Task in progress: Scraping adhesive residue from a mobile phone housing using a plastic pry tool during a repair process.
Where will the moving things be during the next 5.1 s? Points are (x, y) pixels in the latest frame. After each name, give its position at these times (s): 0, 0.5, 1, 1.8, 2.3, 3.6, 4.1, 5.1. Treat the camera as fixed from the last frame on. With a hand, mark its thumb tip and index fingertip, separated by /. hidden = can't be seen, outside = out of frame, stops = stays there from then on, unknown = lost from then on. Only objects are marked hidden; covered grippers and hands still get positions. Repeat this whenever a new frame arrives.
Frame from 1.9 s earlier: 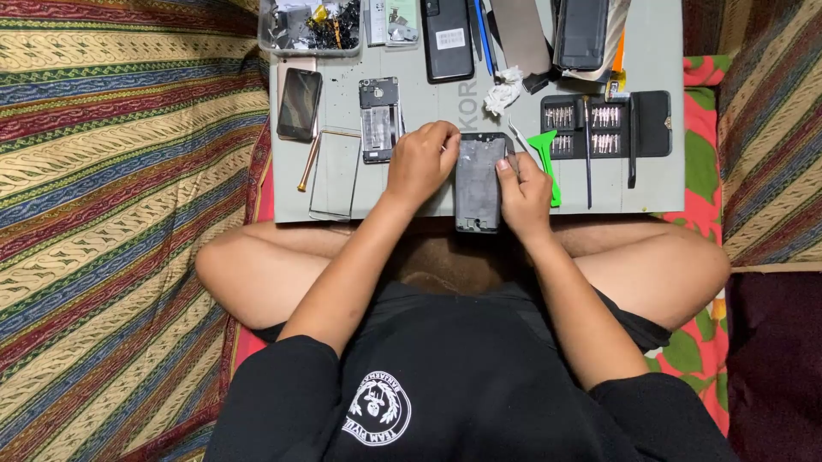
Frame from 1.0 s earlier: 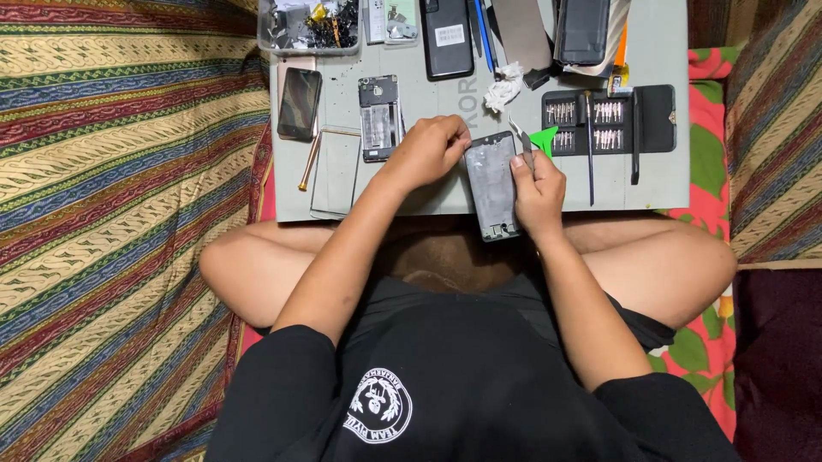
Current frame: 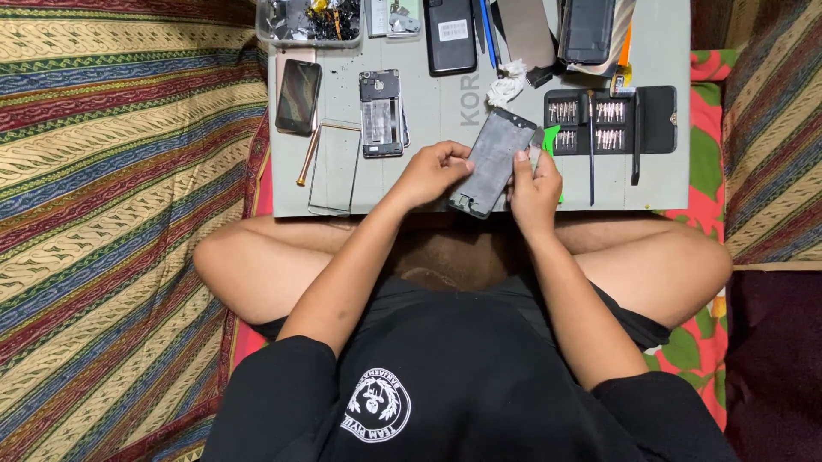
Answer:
grey phone housing frame: (495, 163) (465, 165) (461, 159) (459, 159) (462, 160) (462, 160) (464, 160) (480, 164)
small flat pry tool with dark tip: (536, 149) (521, 149) (489, 147) (482, 134) (481, 131) hidden hidden hidden
left hand: (466, 169)/(469, 156) (453, 171)/(454, 131) (466, 194)/(466, 159) (464, 195)/(468, 159) (464, 196)/(466, 159) (460, 198)/(464, 166) (460, 198)/(465, 161) (478, 215)/(475, 184)
right hand: (522, 153)/(516, 170) (526, 154)/(520, 148) (485, 155)/(485, 145) (481, 142)/(484, 137) (480, 138)/(483, 135) stops

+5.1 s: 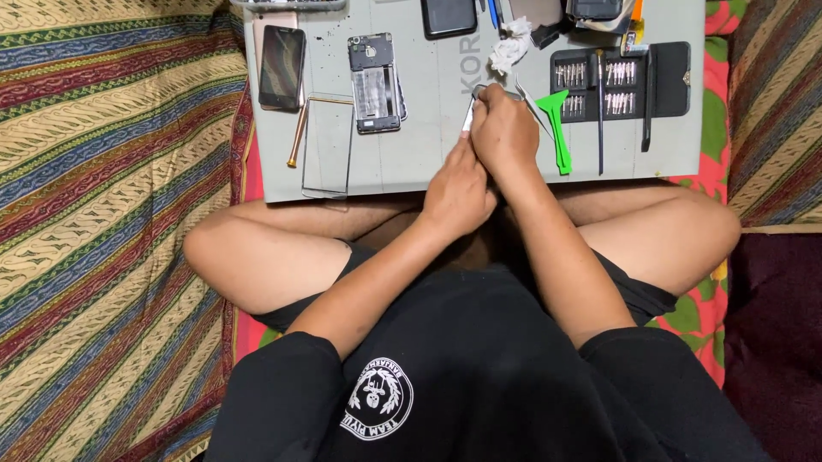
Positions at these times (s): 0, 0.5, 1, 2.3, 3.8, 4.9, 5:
left hand: (484, 190)/(480, 155) (498, 194)/(503, 159) (496, 190)/(497, 156) (491, 187)/(494, 161) (468, 192)/(462, 165) stops
right hand: (479, 105)/(482, 101) (482, 105)/(484, 101) (489, 105)/(493, 100) (488, 106)/(489, 99) (484, 158)/(482, 155) (481, 149)/(478, 143) (482, 154)/(479, 149)

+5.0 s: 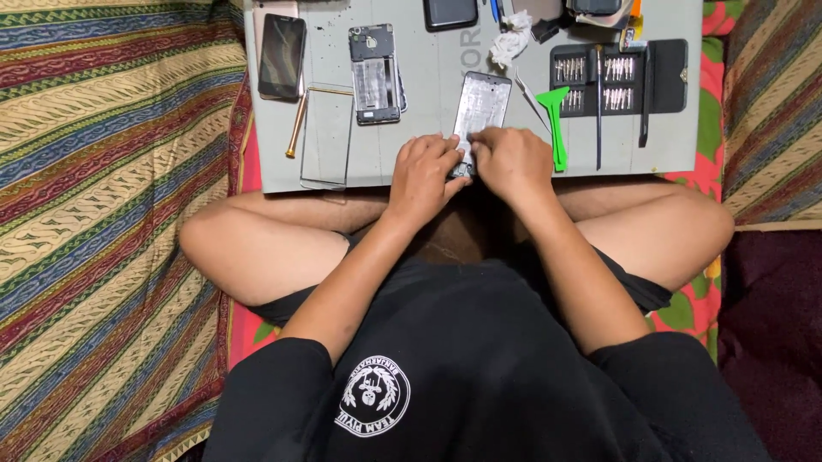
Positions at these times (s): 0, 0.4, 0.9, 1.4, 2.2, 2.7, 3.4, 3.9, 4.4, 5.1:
small flat pry tool with dark tip: (474, 140) (472, 140) (474, 129) (472, 133) (471, 137) (473, 129) (474, 130) (476, 120) (478, 124) (494, 109)
right hand: (482, 147)/(479, 142) (482, 149)/(478, 144) (480, 139)/(476, 132) (477, 145)/(477, 138) (476, 147)/(475, 142) (478, 142)/(476, 135) (481, 142)/(477, 136) (478, 131)/(476, 122) (479, 133)/(478, 128) (493, 121)/(492, 101)

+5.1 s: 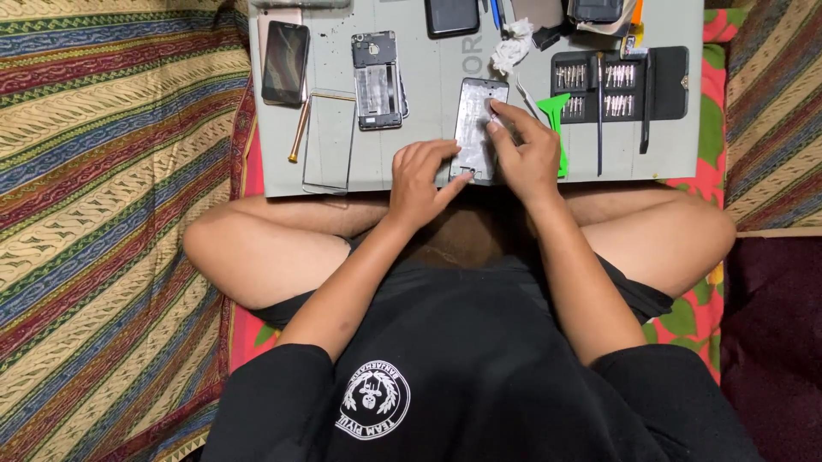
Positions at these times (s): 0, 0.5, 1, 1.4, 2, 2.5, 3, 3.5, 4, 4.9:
small flat pry tool with dark tip: (496, 117) (514, 124) (525, 120) (525, 122) (524, 119) (529, 117) (533, 118) (529, 118) (526, 118) (527, 125)
left hand: (471, 177)/(460, 151) (497, 99)/(497, 97) (456, 29)/(468, 39) (466, 57)/(460, 37) (476, 128)/(479, 88) (486, 147)/(478, 111) (487, 147)/(484, 112) (487, 145)/(487, 104) (489, 145)/(483, 115) (487, 145)/(482, 105)
right hand: (495, 129)/(494, 109) (501, 129)/(522, 90) (514, 132)/(529, 100) (515, 134)/(529, 102) (516, 129)/(528, 103) (522, 129)/(532, 105) (530, 130)/(537, 113) (528, 127)/(531, 109) (523, 127)/(527, 108) (523, 126)/(522, 110)

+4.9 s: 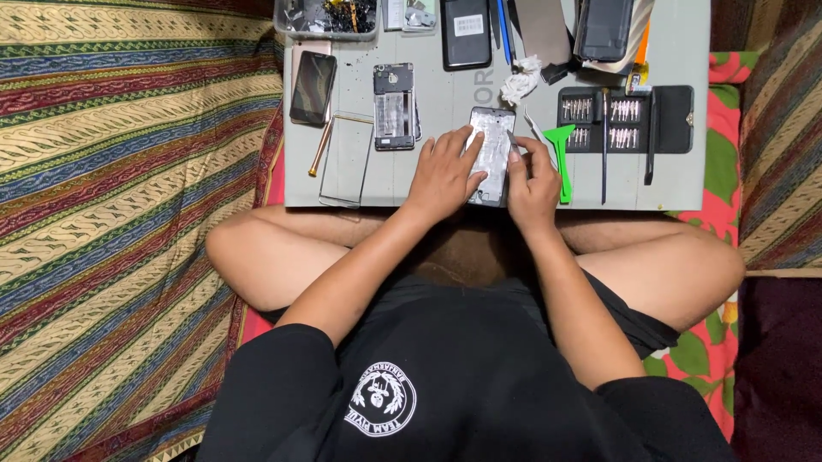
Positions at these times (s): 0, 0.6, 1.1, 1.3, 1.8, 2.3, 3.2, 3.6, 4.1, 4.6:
small flat pry tool with dark tip: (519, 154) (487, 162) stops
right hand: (515, 154)/(515, 140) (489, 168)/(486, 161) (487, 163)/(484, 158) (488, 162)/(483, 158) (490, 163)/(486, 157) (496, 164)/(488, 157) (492, 158)/(489, 156) stops

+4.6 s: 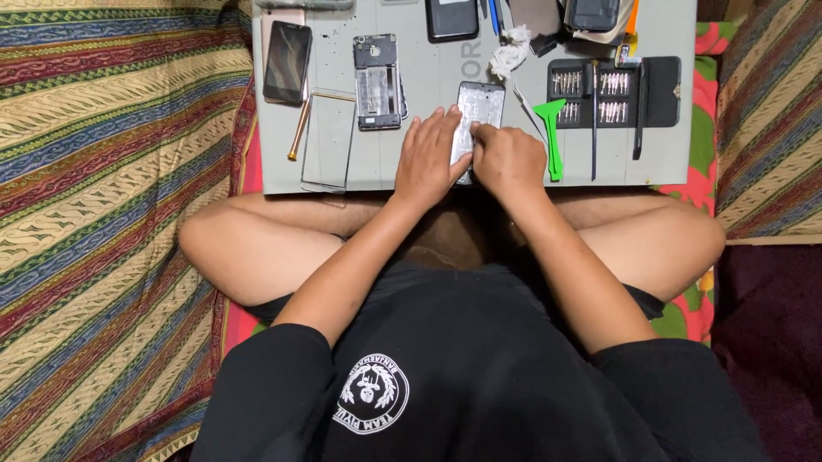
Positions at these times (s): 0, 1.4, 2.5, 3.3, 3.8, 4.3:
small flat pry tool with dark tip: (478, 133) (474, 133) (497, 138) (472, 132) stops

